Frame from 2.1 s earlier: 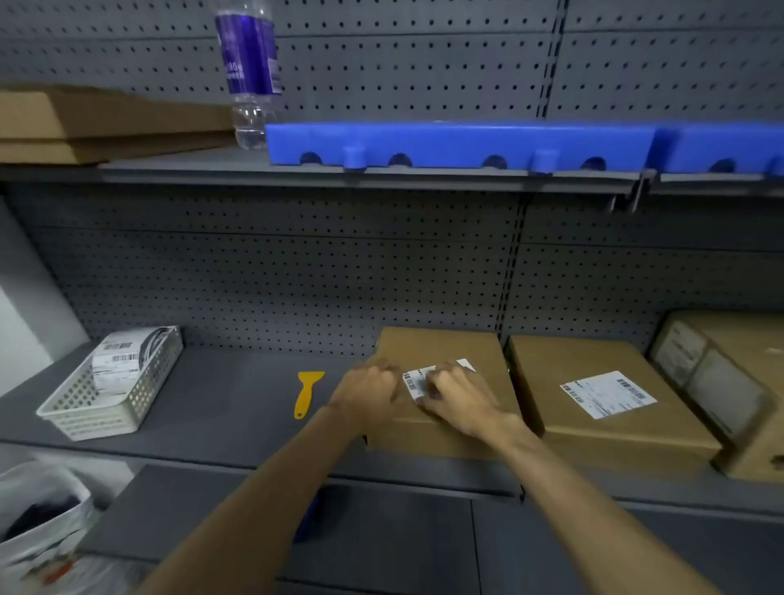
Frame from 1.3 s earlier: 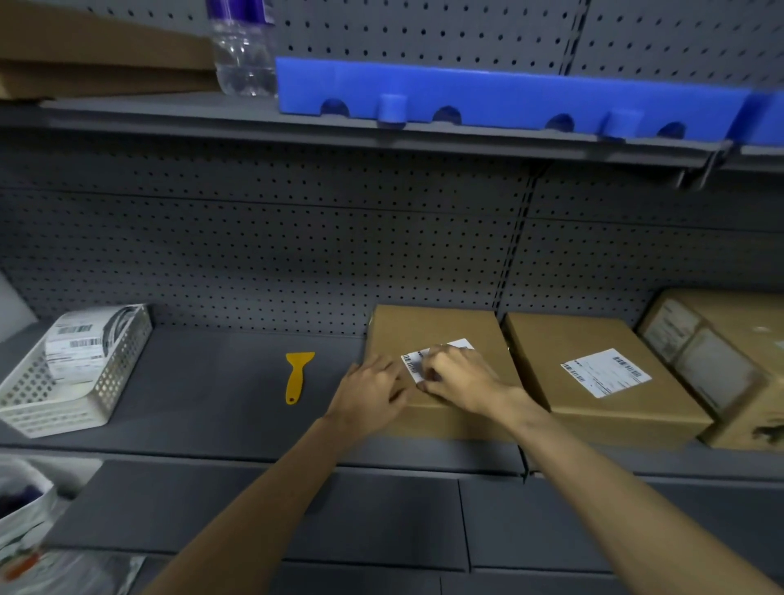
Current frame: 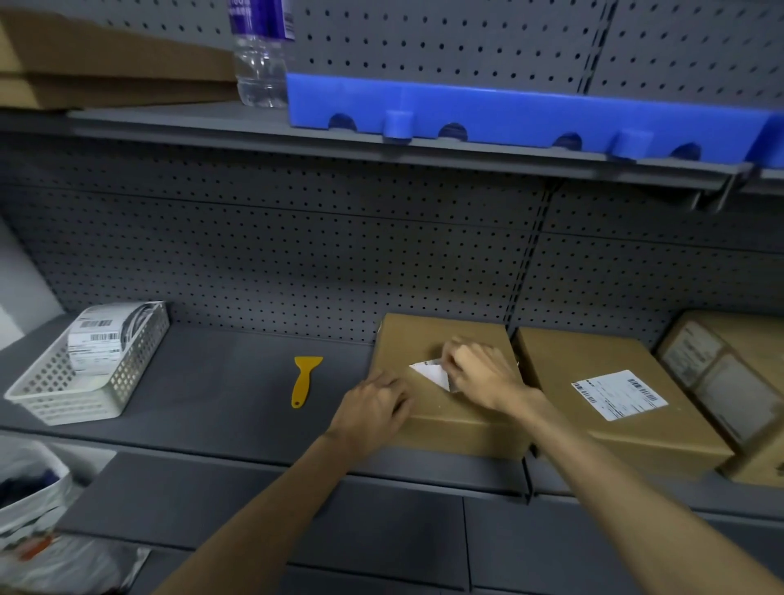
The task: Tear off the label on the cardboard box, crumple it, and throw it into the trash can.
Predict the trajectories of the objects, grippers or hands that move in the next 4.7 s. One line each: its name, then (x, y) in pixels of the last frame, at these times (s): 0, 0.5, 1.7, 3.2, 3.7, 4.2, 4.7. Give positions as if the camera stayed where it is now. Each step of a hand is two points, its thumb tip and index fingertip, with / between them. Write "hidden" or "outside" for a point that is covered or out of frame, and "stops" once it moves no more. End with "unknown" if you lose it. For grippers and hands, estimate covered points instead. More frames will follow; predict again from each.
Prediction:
white shipping label: (435, 373) (433, 365) (440, 365) (485, 344) (474, 366) (464, 360) (472, 357)
left hand: (410, 394)/(401, 392) (408, 393)/(402, 389) (430, 403)/(404, 397) (432, 376)/(417, 361) (469, 381)/(466, 324) (442, 363)/(453, 356) (482, 365)/(476, 327)
right hand: (450, 358)/(449, 364) (433, 389)/(436, 380) (454, 373)/(440, 365) (509, 348)/(503, 357) (488, 353)/(482, 363) (472, 355)/(478, 364) (472, 349)/(477, 368)

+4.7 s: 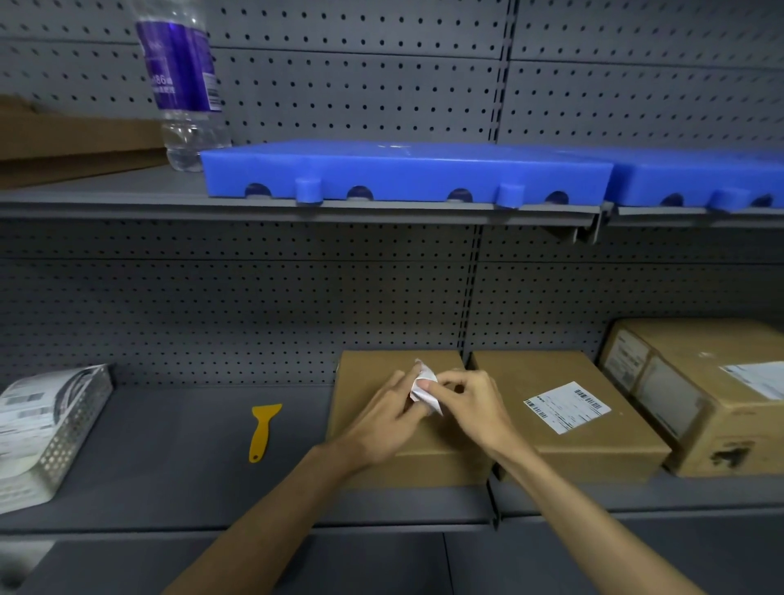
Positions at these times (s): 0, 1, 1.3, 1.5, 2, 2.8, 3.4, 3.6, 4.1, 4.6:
white shipping label: (425, 388) (386, 390) (389, 386) (390, 384) (383, 391) (369, 388) (350, 391) (346, 392) (359, 406) (339, 398)
left hand: (431, 396)/(424, 359) (410, 393)/(380, 390) (385, 383)/(381, 391) (384, 381)/(388, 386) (386, 390)/(372, 401) (401, 388)/(358, 399) (352, 389)/(357, 396) (368, 410)/(352, 402) (355, 391)/(358, 388) (337, 400)/(335, 410)
right hand: (420, 381)/(427, 399) (458, 394)/(461, 408) (462, 394)/(464, 406) (462, 394)/(463, 406) (457, 390)/(458, 400) (447, 399)/(447, 404) (438, 401)/(439, 405) (419, 407)/(427, 408) (414, 413)/(418, 415) (435, 400)/(443, 403)

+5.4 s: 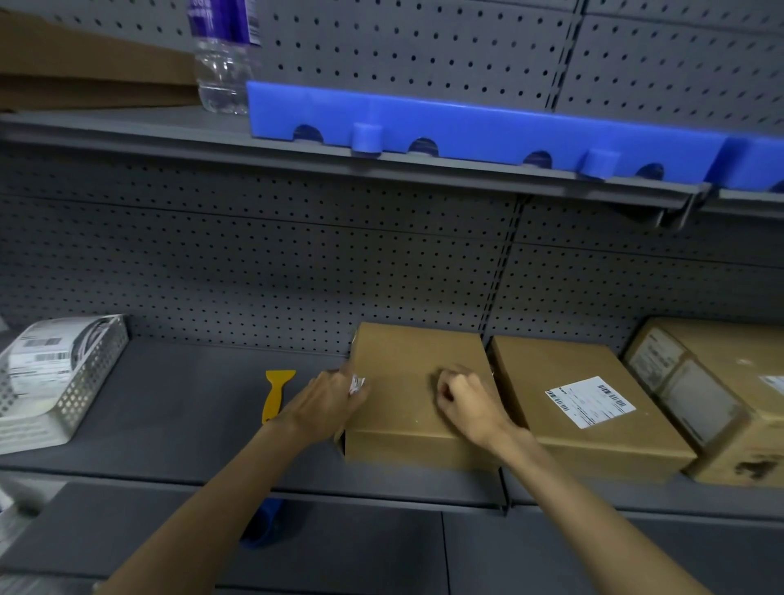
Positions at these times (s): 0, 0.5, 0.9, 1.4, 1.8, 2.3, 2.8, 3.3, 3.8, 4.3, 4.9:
white shipping label: (356, 384) (354, 386) hidden hidden hidden hidden hidden outside outside outside outside
left hand: (366, 383)/(349, 393) (367, 389)/(345, 395) (343, 370)/(348, 383) (341, 376)/(336, 396) (343, 379)/(342, 392) (389, 370)/(412, 341) (620, 397)/(622, 389) outside outside outside outside
right hand: (439, 395)/(440, 397) (450, 389)/(455, 391) (452, 388)/(455, 390) (453, 389)/(455, 388) (453, 389)/(456, 386) (468, 385)/(470, 388) (707, 446)/(714, 458) outside outside outside outside

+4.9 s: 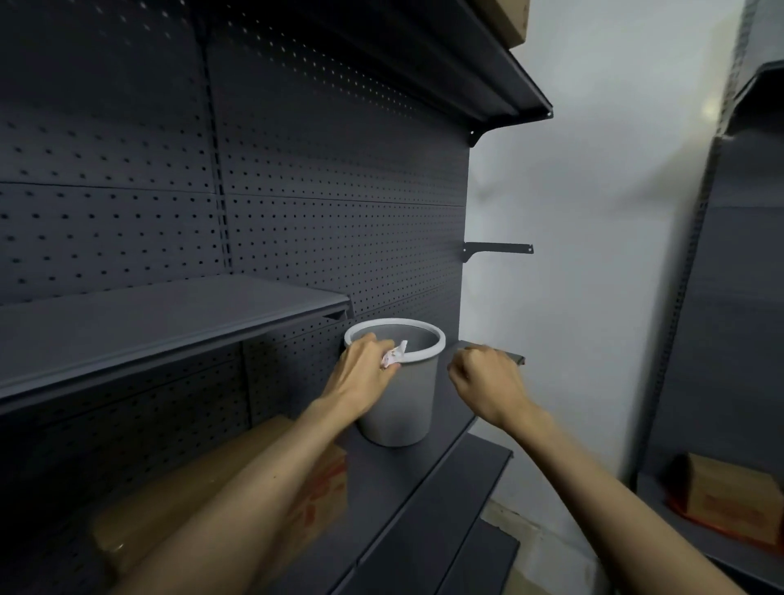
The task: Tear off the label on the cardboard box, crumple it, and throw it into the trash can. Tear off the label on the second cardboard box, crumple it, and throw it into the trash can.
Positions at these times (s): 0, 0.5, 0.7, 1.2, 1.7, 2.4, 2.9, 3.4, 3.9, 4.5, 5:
white shipping label: (394, 355) (405, 318) (405, 325) (405, 338) (409, 337) (404, 338) hidden hidden hidden hidden hidden
left hand: (395, 362)/(387, 367) (412, 320)/(401, 323) (410, 312)/(402, 330) (395, 327)/(399, 331) (407, 324)/(405, 328) (389, 332)/(399, 340) (399, 325)/(392, 334) (253, 410)/(237, 429) unknown
right hand: (459, 358)/(471, 373) (441, 315)/(448, 325) (439, 310)/(440, 317) (428, 310)/(429, 318) (436, 310)/(437, 317) (442, 313)/(443, 321) (436, 315)/(439, 324) (304, 376)/(318, 387) outside unknown

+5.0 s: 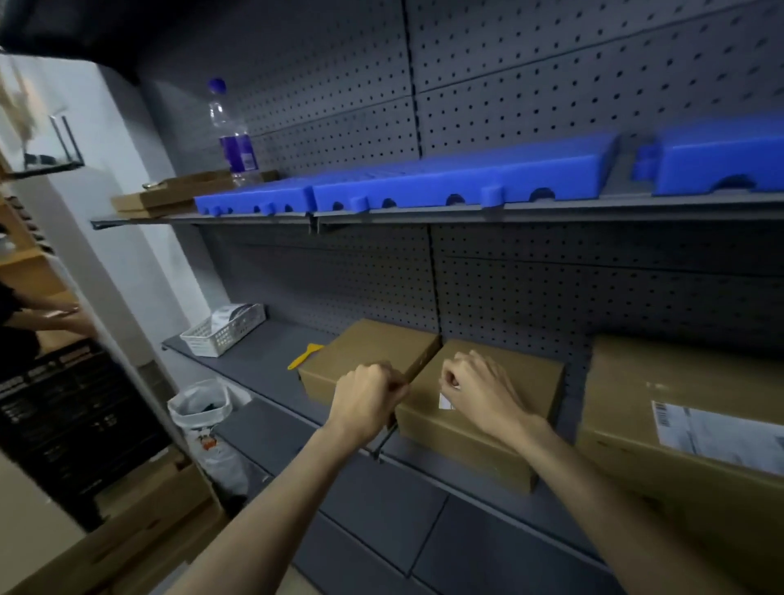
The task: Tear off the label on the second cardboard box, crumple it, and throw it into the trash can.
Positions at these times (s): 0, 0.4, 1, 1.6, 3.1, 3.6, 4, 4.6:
white shipping label: (446, 397) (446, 397) (446, 397) (464, 388) (459, 384) (457, 385) (457, 387) (480, 377)
left hand: (409, 382)/(403, 393) (426, 376)/(416, 377) (423, 385)/(421, 388) (415, 388)/(415, 392) stops
right hand: (445, 372)/(449, 384) (458, 382)/(463, 387) (434, 400)/(445, 403) (436, 397)/(444, 401) (450, 386)/(451, 395) (451, 387)/(453, 391) (461, 379)/(461, 386) (487, 366)/(485, 374)

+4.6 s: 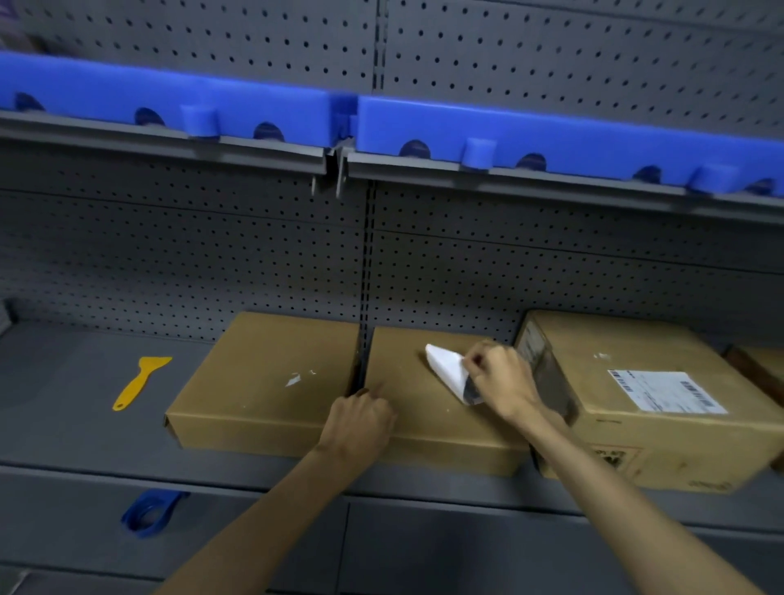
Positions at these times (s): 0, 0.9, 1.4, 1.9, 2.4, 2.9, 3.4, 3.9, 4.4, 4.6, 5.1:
white shipping label: (451, 373) (485, 357) (486, 352) (477, 346) (435, 355) (417, 377) (421, 387) (426, 395) (431, 401) (386, 380) (418, 375)
left hand: (394, 402)/(382, 412) (390, 403)/(379, 413) (387, 403)/(377, 415) (400, 403)/(380, 411) (434, 392)/(408, 363) (421, 377)/(380, 383) (429, 401)/(417, 368) (436, 404)/(412, 382) (423, 397)/(411, 387) (377, 385)/(367, 379) (432, 393)/(409, 373)
right hand: (467, 361)/(464, 370) (520, 341)/(514, 350) (520, 337)/(512, 342) (482, 349)/(479, 364) (432, 377)/(427, 384) (438, 373)/(428, 386) (448, 373)/(439, 373) (436, 389)/(424, 383) (443, 401)/(431, 394) (465, 393)/(464, 378) (426, 371)/(426, 379)

